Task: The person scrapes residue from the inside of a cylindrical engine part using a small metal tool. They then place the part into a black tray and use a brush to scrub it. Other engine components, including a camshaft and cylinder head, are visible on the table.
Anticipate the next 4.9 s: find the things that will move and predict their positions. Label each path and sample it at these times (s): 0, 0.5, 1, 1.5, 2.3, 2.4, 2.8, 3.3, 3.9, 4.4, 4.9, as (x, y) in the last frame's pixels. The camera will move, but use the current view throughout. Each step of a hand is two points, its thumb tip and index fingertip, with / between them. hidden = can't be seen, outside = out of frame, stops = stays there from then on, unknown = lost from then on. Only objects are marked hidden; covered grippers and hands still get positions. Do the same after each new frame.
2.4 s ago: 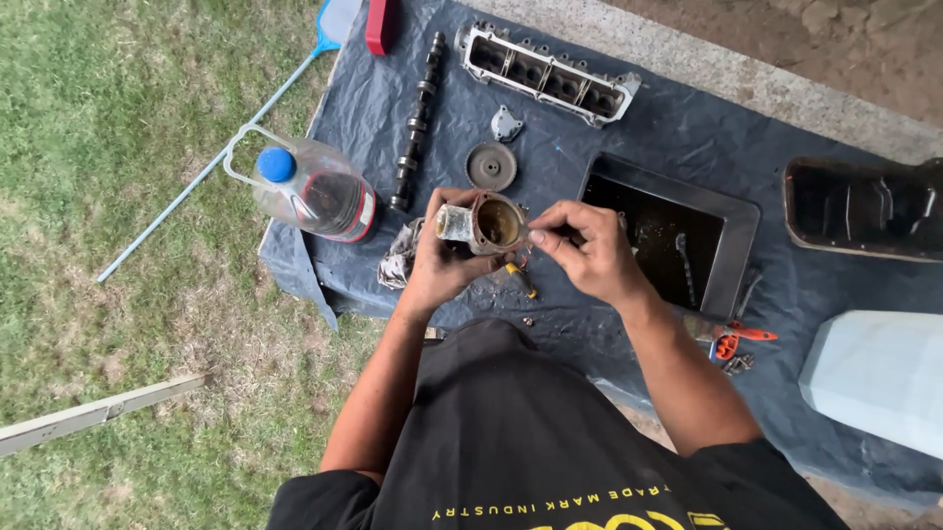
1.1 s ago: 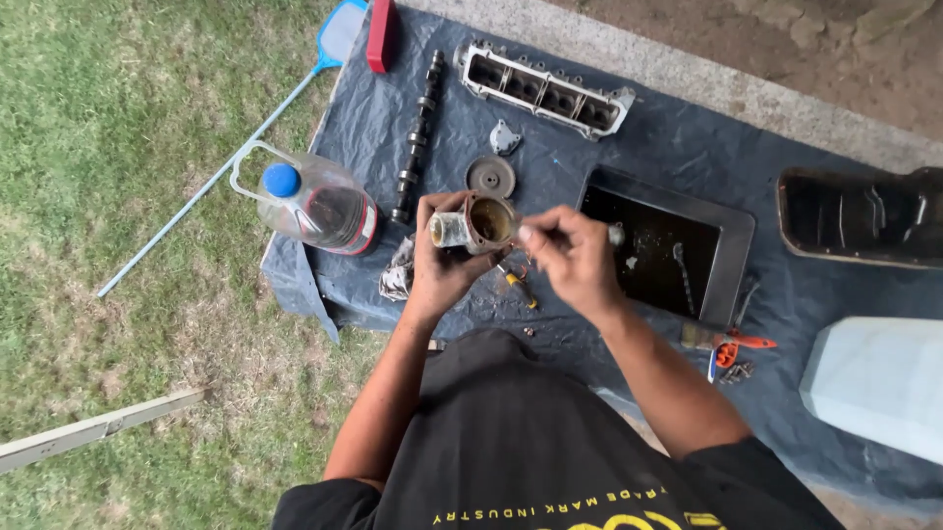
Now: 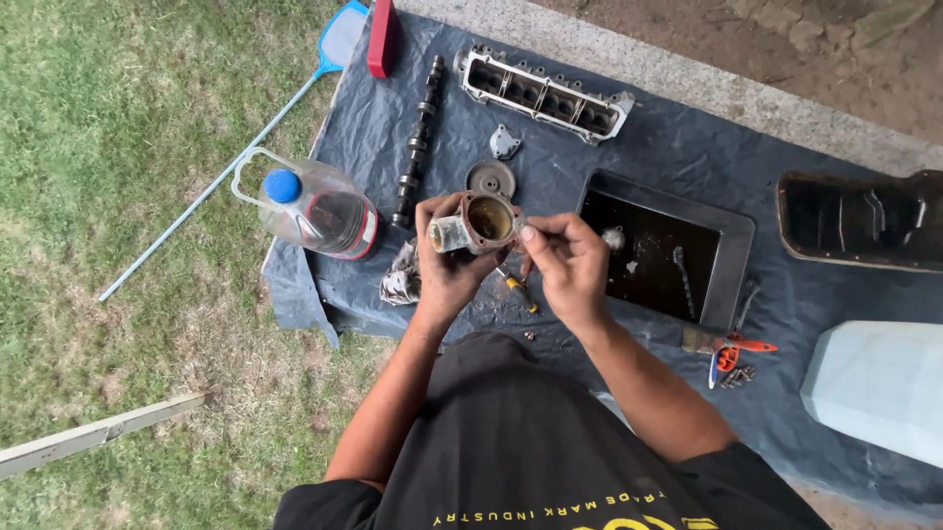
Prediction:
metal thermostat housing: (479, 224) (478, 226) (477, 230) (481, 225) (490, 225) (491, 226) (490, 226) (489, 238) (494, 244) stops
small metal scraper blade: (520, 225) (517, 226) (511, 225) (512, 231) (529, 228) (532, 223) (526, 234) (526, 232) (528, 239) stops
left hand: (509, 246)/(464, 194) (505, 243)/(461, 197) (504, 243)/(463, 197) (507, 243)/(465, 193) (516, 250)/(475, 194) (518, 249)/(475, 194) (517, 248)/(477, 193) (518, 279)/(498, 211) (520, 285)/(504, 215) (518, 279)/(498, 210) (519, 287)/(500, 214)
right hand: (526, 231)/(527, 225) (517, 236)/(522, 231) (515, 229)/(519, 225) (519, 233)/(521, 228) (529, 239)/(532, 236) (536, 230)/(536, 228) (526, 242)/(529, 237) (532, 234)/(534, 225) (534, 244)/(534, 239) (540, 239)/(543, 232) (539, 248)/(542, 240)

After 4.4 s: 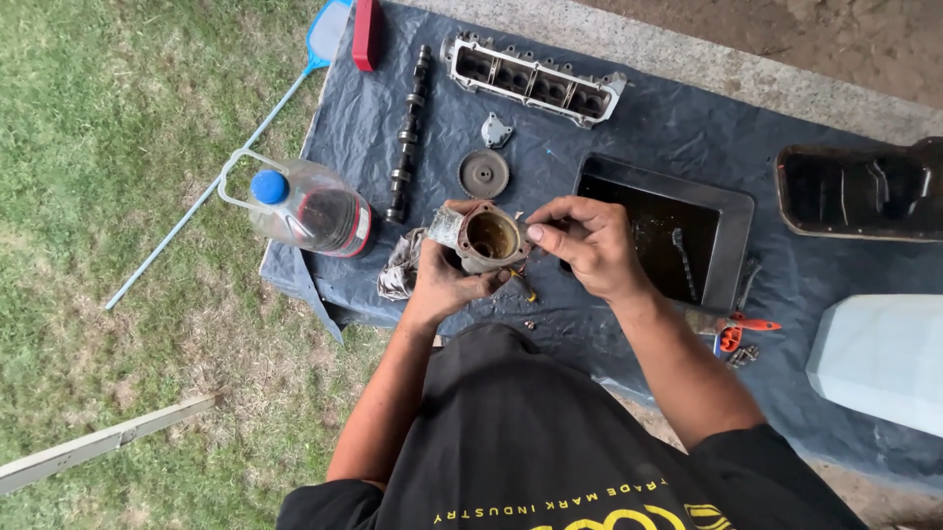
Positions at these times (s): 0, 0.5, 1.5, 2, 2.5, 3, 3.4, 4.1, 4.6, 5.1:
small metal scraper blade: (523, 228) (524, 233) (520, 234) (524, 235) (521, 243) (522, 240) (518, 223) (518, 256) (521, 239) (517, 239)
right hand: (531, 231)/(535, 224) (530, 240)/(532, 232) (527, 237)/(531, 228) (531, 232)/(535, 224) (527, 249)/(528, 243) (526, 244)/(530, 234) (524, 223)/(525, 214) (520, 255)/(524, 244) (527, 240)/(527, 238) (523, 240)/(523, 237)

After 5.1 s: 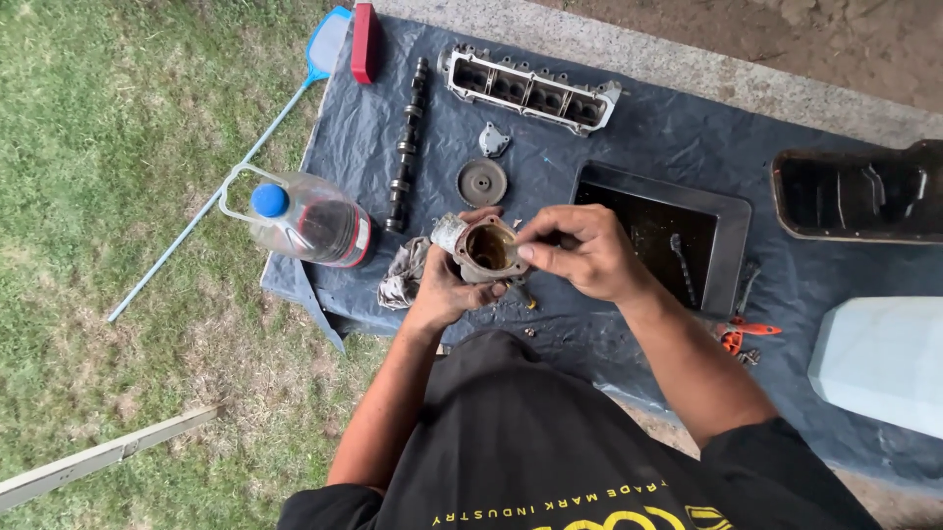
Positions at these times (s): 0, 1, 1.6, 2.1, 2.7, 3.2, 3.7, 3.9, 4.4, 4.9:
metal thermostat housing: (483, 247) (488, 249) (492, 251) (501, 258) (491, 261) (495, 268) (496, 274) (501, 271) (490, 269) (492, 274)
small metal scraper blade: (513, 247) (523, 246) (535, 232) (518, 220) (495, 220) (499, 232) (498, 256) (501, 243) (486, 263) (487, 274)
left hand: (507, 286)/(497, 206) (511, 286)/(499, 209) (519, 288)/(489, 212) (525, 271)/(496, 223) (508, 271)/(482, 230) (516, 281)/(494, 234) (519, 296)/(502, 239) (524, 297)/(508, 241) (517, 298)/(503, 240) (525, 310)/(516, 253)
right hand: (519, 248)/(519, 246) (534, 251)/(534, 248) (541, 229)/(541, 223) (529, 223)/(531, 214) (499, 220)/(502, 210) (506, 232)/(505, 219) (506, 256)/(499, 250) (507, 241)/(502, 234) (492, 262)/(486, 261) (494, 274)/(490, 271)

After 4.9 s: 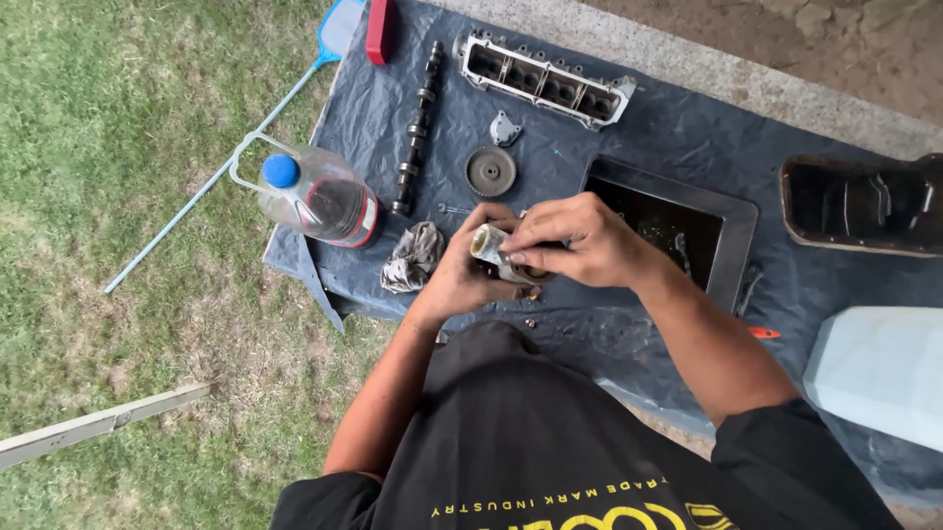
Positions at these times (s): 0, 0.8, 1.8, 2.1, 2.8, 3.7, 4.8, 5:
metal thermostat housing: (505, 256) (512, 254) (517, 237) (523, 248) (523, 260) (522, 265) (510, 259) (511, 262)
small metal scraper blade: (502, 253) (505, 245) (510, 222) (517, 239) (511, 248) (520, 241) (515, 263) (516, 257)
left hand: (536, 295)/(531, 237) (542, 304)/(537, 253) (544, 290)/(538, 239) (547, 303)/(546, 250) (548, 311)/(543, 252) (548, 320)/(545, 268) (539, 317)/(539, 260) (536, 311)/(534, 258)
right hand: (509, 254)/(506, 251) (516, 247)/(509, 239) (519, 225)/(515, 219) (524, 240)/(519, 238) (518, 246)/(509, 243) (527, 244)/(521, 238) (521, 272)/(524, 270) (523, 262)/(522, 256)

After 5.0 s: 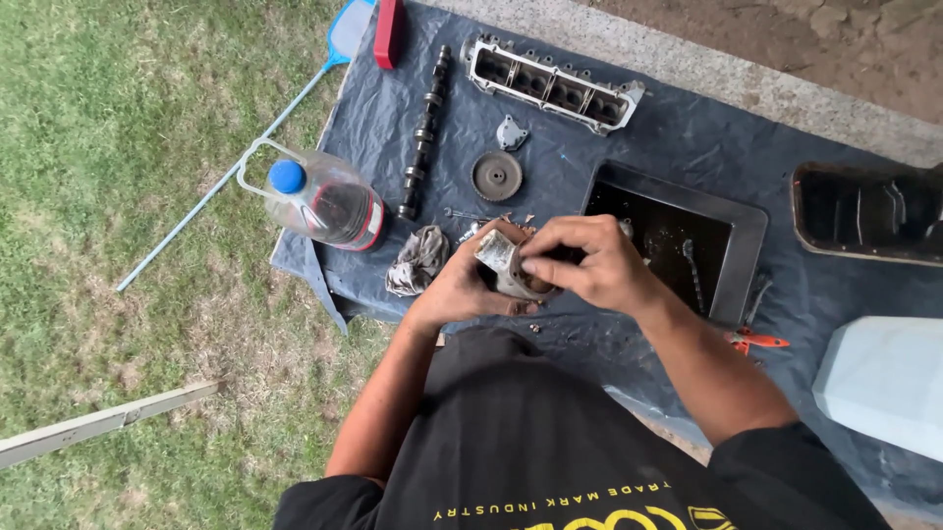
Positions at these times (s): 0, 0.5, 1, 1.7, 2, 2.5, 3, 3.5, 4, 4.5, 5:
metal thermostat housing: (513, 265) (514, 257) (524, 263) (519, 258) (523, 250) (521, 247) (520, 246) (514, 250) (521, 251) (520, 247) (516, 253)
small metal scraper blade: (517, 261) (524, 251) (541, 228) (532, 232) (536, 214) (534, 220) (534, 218) (520, 238) (535, 210) (533, 218) (530, 235)
left hand: (537, 315)/(535, 262) (545, 298)/(537, 236) (537, 294)/(532, 229) (531, 287)/(529, 227) (530, 282)/(526, 222) (533, 275)/(525, 217) (534, 277)/(523, 218) (535, 278)/(524, 221) (537, 279)/(526, 218) (537, 276)/(533, 216) (541, 283)/(530, 223)
right hand: (524, 266)/(523, 259) (531, 252)/(532, 248) (552, 231)/(550, 227) (540, 233)/(537, 230) (550, 207)/(544, 204) (543, 220)/(540, 216) (544, 214)/(544, 214) (527, 237)/(525, 234) (545, 209)/(546, 207) (543, 220)/(543, 217) (535, 239)/(534, 236)

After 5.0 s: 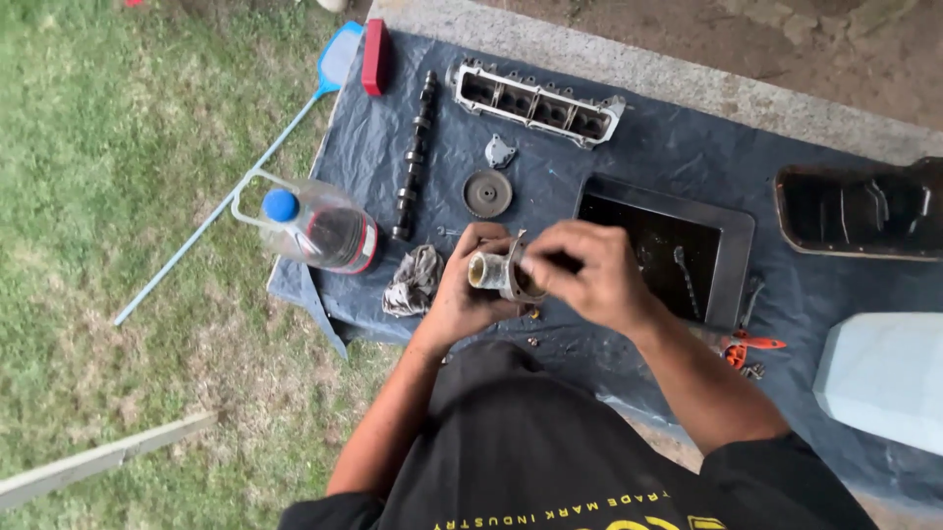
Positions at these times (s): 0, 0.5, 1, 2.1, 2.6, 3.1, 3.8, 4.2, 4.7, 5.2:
metal thermostat housing: (507, 272) (509, 271) (497, 268) (460, 267) (445, 264) (438, 249) (506, 295) (605, 316) (705, 363) (730, 381)
small metal scraper blade: (519, 255) (556, 202) (516, 244) (518, 275) (513, 263) hidden hidden hidden hidden hidden
left hand: (532, 300)/(518, 243) (527, 292)/(508, 234) (511, 282)/(504, 245) (491, 301)/(440, 254) (453, 289)/(429, 252) (433, 291)/(427, 232) (503, 319)/(506, 276) (606, 350)/(607, 290) (699, 417)/(696, 343) (714, 404)/(704, 348)
right hand: (524, 258)/(522, 255) (557, 211)/(558, 208) (524, 247)/(523, 240) (522, 274)/(522, 270) (517, 264)/(515, 261) (516, 254)/(516, 249) (506, 339)/(516, 313) (582, 355)/(597, 319) (664, 387)/(690, 342) (697, 423)/(716, 393)

